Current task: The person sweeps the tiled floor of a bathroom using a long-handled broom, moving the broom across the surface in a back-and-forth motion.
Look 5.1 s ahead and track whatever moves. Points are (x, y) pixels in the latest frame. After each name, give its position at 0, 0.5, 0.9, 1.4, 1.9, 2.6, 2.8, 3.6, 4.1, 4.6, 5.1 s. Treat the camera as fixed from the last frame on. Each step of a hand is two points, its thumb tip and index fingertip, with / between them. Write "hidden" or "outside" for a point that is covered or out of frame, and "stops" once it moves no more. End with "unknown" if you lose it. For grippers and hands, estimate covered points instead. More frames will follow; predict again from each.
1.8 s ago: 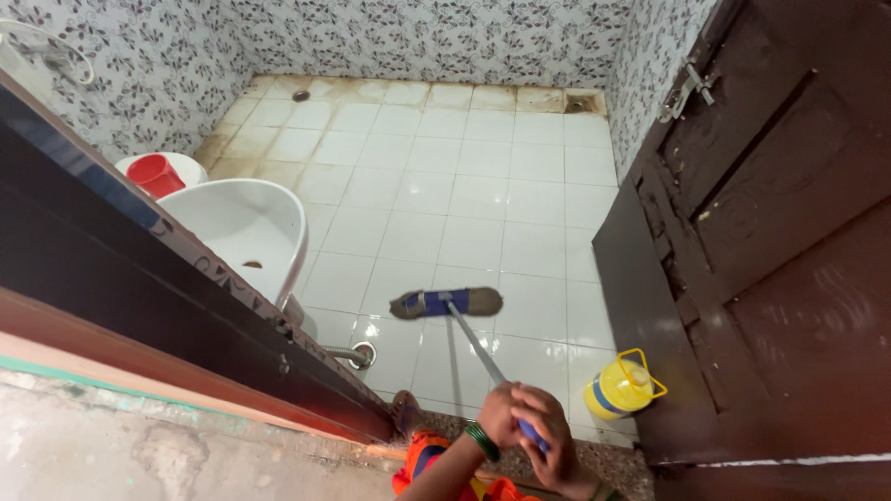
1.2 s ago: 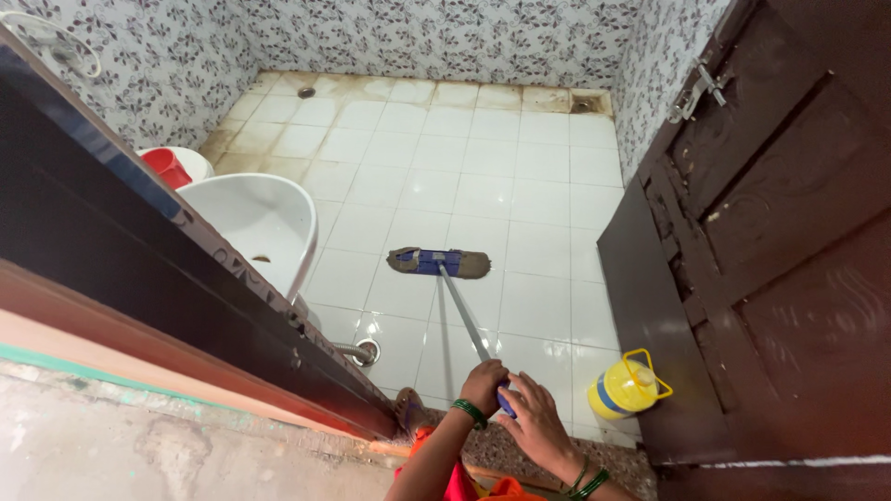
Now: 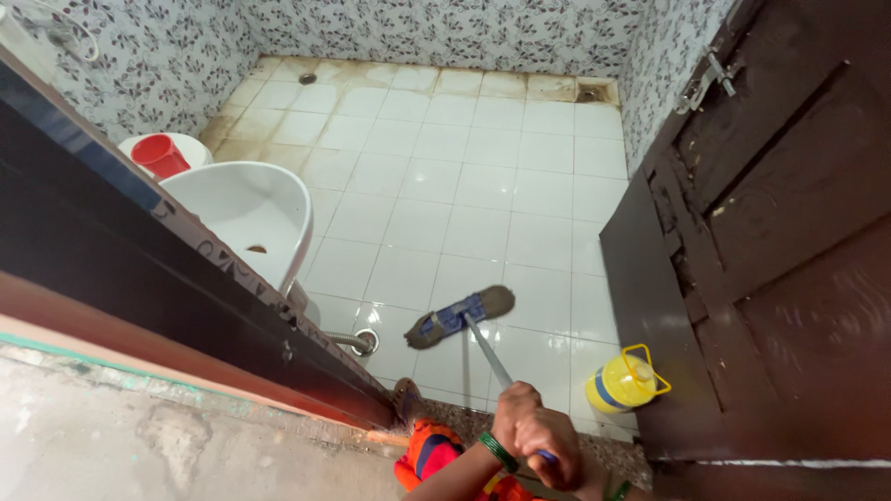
long-handled flat mop with blue and gray head: (465, 317) (457, 249) (487, 323) (526, 420) (488, 294) (480, 314) (479, 364) (472, 345) (458, 284) (493, 415) (529, 413)
left hand: (547, 411)/(537, 418) (503, 366)/(501, 363) (572, 446)/(563, 448) outside (542, 418)/(535, 414) (585, 435)/(577, 428) (570, 463)/(577, 460) (535, 434)/(542, 444) (525, 408)/(511, 407) (628, 489)/(630, 492) outside
right hand: (533, 458)/(531, 450) (479, 395)/(492, 398) (549, 477)/(546, 469) outside (470, 438)/(466, 399) (512, 465)/(504, 425) outside/(521, 465) outside/(475, 460) (472, 459)/(468, 433) outside outside

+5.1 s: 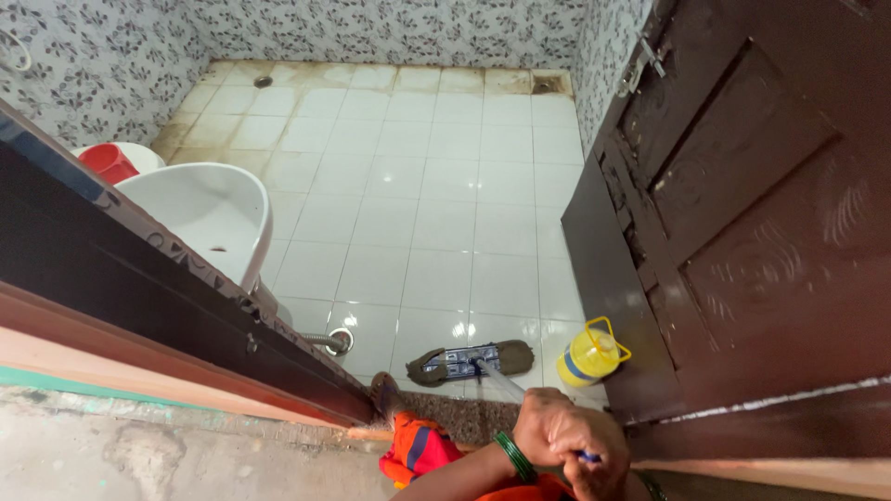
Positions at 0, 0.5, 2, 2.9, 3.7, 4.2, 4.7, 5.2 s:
long-handled flat mop with blue and gray head: (477, 362) (453, 260) (389, 298) (399, 298) (496, 310) (493, 229) (513, 301) (521, 363)
left hand: (586, 443)/(574, 437) (525, 330)/(511, 342) (507, 399)/(503, 379) (516, 409)/(507, 404) (590, 439)/(577, 427) (528, 363)/(526, 361) (597, 424)/(593, 410) (618, 474)/(616, 442)
right hand: (571, 449)/(562, 442) (499, 340)/(500, 348) (484, 403)/(488, 403) (498, 425)/(504, 431) (565, 448)/(563, 447) (504, 382)/(510, 384) (585, 438)/(581, 438) (626, 496)/(610, 472)

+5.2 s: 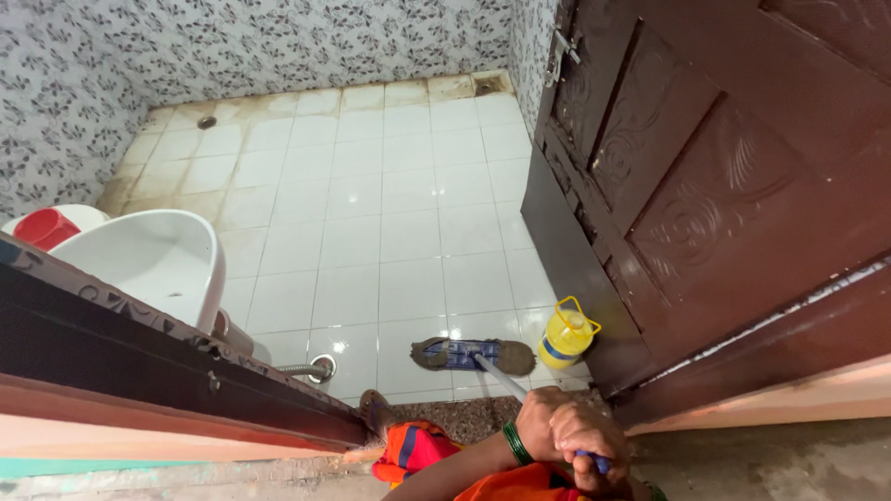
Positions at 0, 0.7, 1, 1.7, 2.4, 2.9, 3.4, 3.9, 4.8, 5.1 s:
long-handled flat mop with blue and gray head: (476, 356) (431, 238) (433, 255) (409, 330) (350, 233) (364, 280) (377, 337) (330, 262) (372, 332) (395, 354)
left hand: (587, 445)/(581, 415) (473, 357)/(474, 354) (485, 394)/(491, 388) (525, 407)/(523, 391) (419, 339)/(420, 340) (462, 375)/(458, 370) (497, 411)/(482, 398) (427, 333)/(423, 333) (524, 374)/(514, 380) (546, 398)/(528, 397)
right hand: (580, 463)/(566, 444) (449, 386)/(455, 379) (465, 430)/(470, 420) (501, 405)/(503, 412) (393, 364)/(399, 363) (439, 415)/(441, 404) (471, 418)/(481, 418) (406, 343)/(412, 349) (505, 388)/(503, 401) (531, 399)/(519, 410)

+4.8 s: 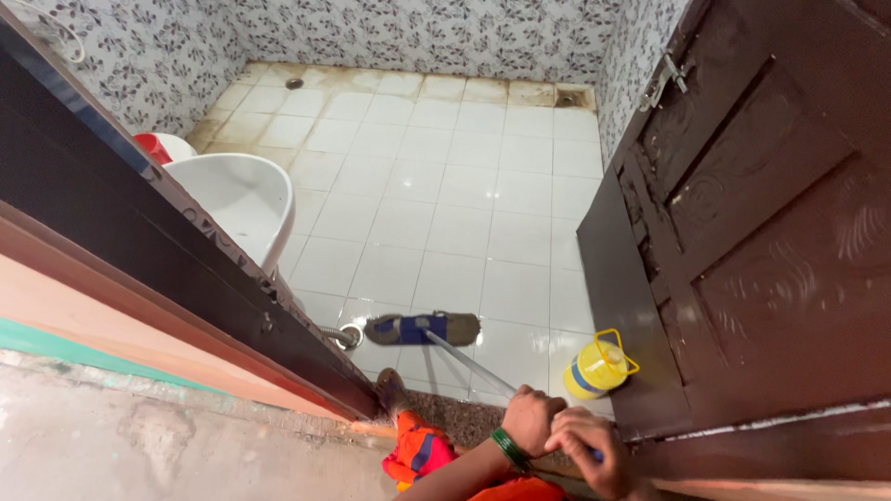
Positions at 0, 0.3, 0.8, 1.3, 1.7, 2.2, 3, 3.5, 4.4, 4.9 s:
long-handled flat mop with blue and gray head: (426, 333) (448, 363) (409, 284) (413, 247) (487, 333) (529, 359) (477, 259) (456, 373) (447, 288) (448, 294)
left hand: (573, 418)/(560, 421) (598, 453)/(575, 446) (509, 375)/(499, 380) (483, 358)/(470, 359) (597, 438)/(588, 423) outside/(632, 477) (483, 415)/(483, 414) outside (518, 404)/(508, 402) (494, 458)/(495, 462)
right hand: (561, 434)/(554, 446) (600, 461)/(578, 466) (481, 398)/(488, 404) (452, 381)/(462, 391) (585, 432)/(577, 449) outside (455, 440)/(459, 439) outside (493, 413)/(487, 427) (461, 500)/outside

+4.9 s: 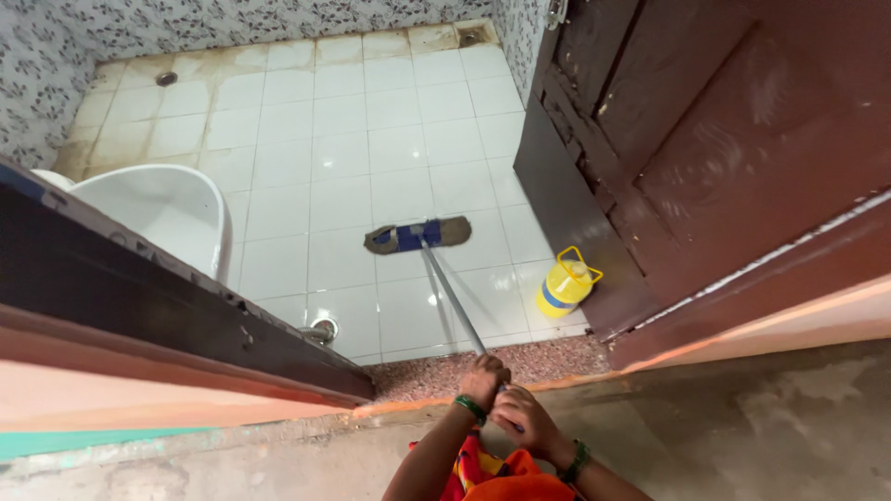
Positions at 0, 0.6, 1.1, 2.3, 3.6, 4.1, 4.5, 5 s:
long-handled flat mop with blue and gray head: (422, 239) (515, 346) (484, 240) (470, 324) (450, 307) (431, 291) (408, 227) (443, 241)
left hand: (510, 374)/(512, 378) (653, 453)/(633, 437) (546, 351)/(545, 351) (584, 432)/(569, 431) (575, 379)/(562, 381) (533, 360)/(517, 363) (499, 312)/(488, 318) (577, 306)/(559, 308)
right hand: (494, 418)/(500, 420) (671, 472)/(654, 479) (541, 373)/(538, 380) (585, 471)/(582, 470) (573, 399)/(562, 405) (512, 377)/(512, 381) (468, 335)/(470, 344) (555, 321)/(551, 327)

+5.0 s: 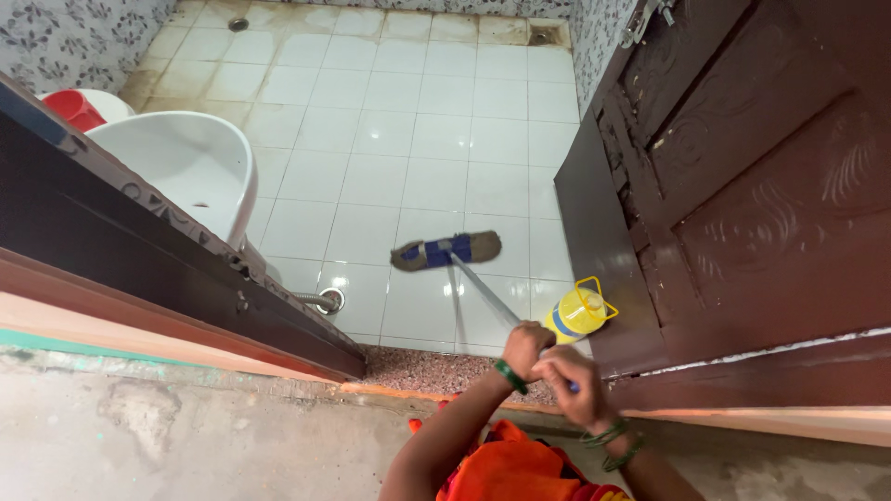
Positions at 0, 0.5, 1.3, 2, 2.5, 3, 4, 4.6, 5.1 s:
long-handled flat mop with blue and gray head: (450, 253) (526, 258) (440, 155) (421, 265) (421, 228) (406, 161) (412, 261) (402, 181) (451, 267)
left hand: (575, 353)/(555, 348) (619, 365)/(618, 352) (489, 276)/(490, 269) (547, 305)/(531, 314) (524, 312)/(509, 310) (477, 245)/(465, 251) (511, 332)/(497, 326) (457, 282)/(444, 284) (536, 330)/(526, 326)
right hand: (546, 368)/(541, 372) (619, 354)/(604, 354) (469, 260)/(469, 271) (520, 313)/(518, 334) (491, 307)/(491, 315) (442, 263)/(445, 269) (501, 352)/(488, 342) (421, 309)/(431, 307) (505, 342)/(508, 354)

